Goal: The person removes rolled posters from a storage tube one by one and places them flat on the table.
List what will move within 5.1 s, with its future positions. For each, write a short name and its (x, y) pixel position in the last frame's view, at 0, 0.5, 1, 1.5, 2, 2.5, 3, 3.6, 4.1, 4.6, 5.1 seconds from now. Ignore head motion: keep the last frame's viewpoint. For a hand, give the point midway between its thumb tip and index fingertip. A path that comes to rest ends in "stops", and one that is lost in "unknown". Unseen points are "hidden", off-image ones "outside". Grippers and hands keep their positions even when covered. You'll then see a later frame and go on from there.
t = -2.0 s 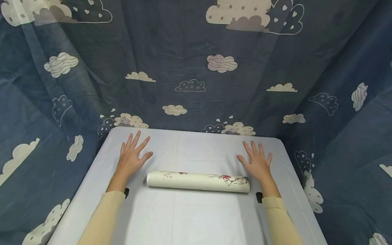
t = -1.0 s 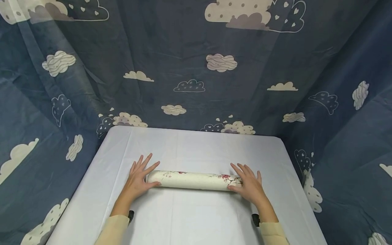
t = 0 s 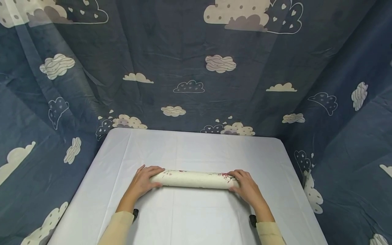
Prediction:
cream floral storage tube: (197, 180) (195, 174) (195, 169) (194, 164) (197, 163) stops
left hand: (169, 176) (170, 174) (171, 170) (172, 169) (175, 169) stops
right hand: (234, 180) (232, 171) (231, 163) (229, 156) (230, 154) (223, 152) (210, 153) (200, 157) (193, 161) (187, 165) (182, 168)

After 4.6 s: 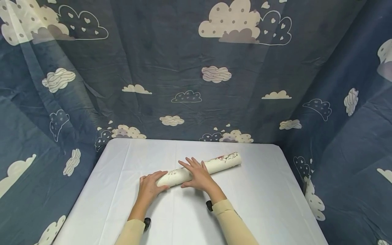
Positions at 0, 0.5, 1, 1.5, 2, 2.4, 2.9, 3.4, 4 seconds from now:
left hand: (174, 178) (174, 178) (174, 178) (173, 178) (174, 178) (169, 176) (161, 178) stops
right hand: (186, 173) (180, 176) (178, 178) (176, 180) stops

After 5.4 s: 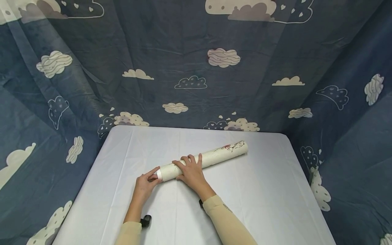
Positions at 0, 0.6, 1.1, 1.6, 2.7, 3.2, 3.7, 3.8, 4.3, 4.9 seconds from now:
cream floral storage tube: (205, 160) (206, 160) (207, 160) (208, 159) (210, 159) (212, 158) (213, 159) stops

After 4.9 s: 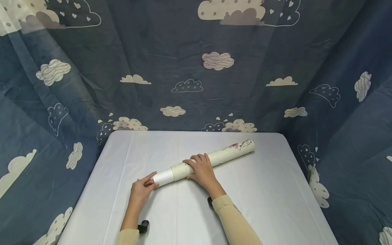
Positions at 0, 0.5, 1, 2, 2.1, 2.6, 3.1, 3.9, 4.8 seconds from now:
cream floral storage tube: (214, 159) (215, 159) (216, 158) (218, 158) (218, 158) (219, 158) (219, 158) (222, 157) (225, 157)
left hand: (163, 176) (162, 176) (163, 176) (162, 177) (162, 178) (161, 178) (159, 178) (157, 179) (155, 179)
right hand: (191, 168) (192, 168) (193, 168) (196, 167) (196, 167) (196, 167) (197, 167) (200, 166) (202, 166)

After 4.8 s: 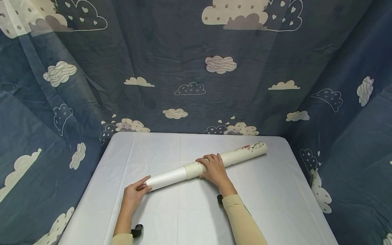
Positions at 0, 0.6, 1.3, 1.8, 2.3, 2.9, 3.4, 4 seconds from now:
cream floral storage tube: (227, 159) (229, 159) (230, 159) (231, 159) (232, 158) (234, 158) (235, 158) (238, 158)
left hand: (157, 181) (155, 182) (153, 182) (152, 183) (148, 184) (144, 184) (142, 185) (138, 186)

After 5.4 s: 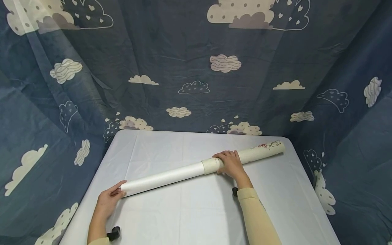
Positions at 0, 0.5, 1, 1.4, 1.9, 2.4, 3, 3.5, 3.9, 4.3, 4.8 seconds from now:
cream floral storage tube: (244, 157) (244, 157) (244, 157) (244, 157) (245, 157) (246, 157) (248, 161) (248, 167) (246, 170) (245, 176) (244, 179)
white rolled poster: (163, 179) (161, 180) (160, 180) (158, 180) (157, 181) (160, 186) (166, 189) (170, 188) (171, 188) stops
left hand: (132, 185) (129, 186) (126, 186) (123, 186) (121, 185) (123, 184) (132, 174) (139, 167) (141, 164) stops

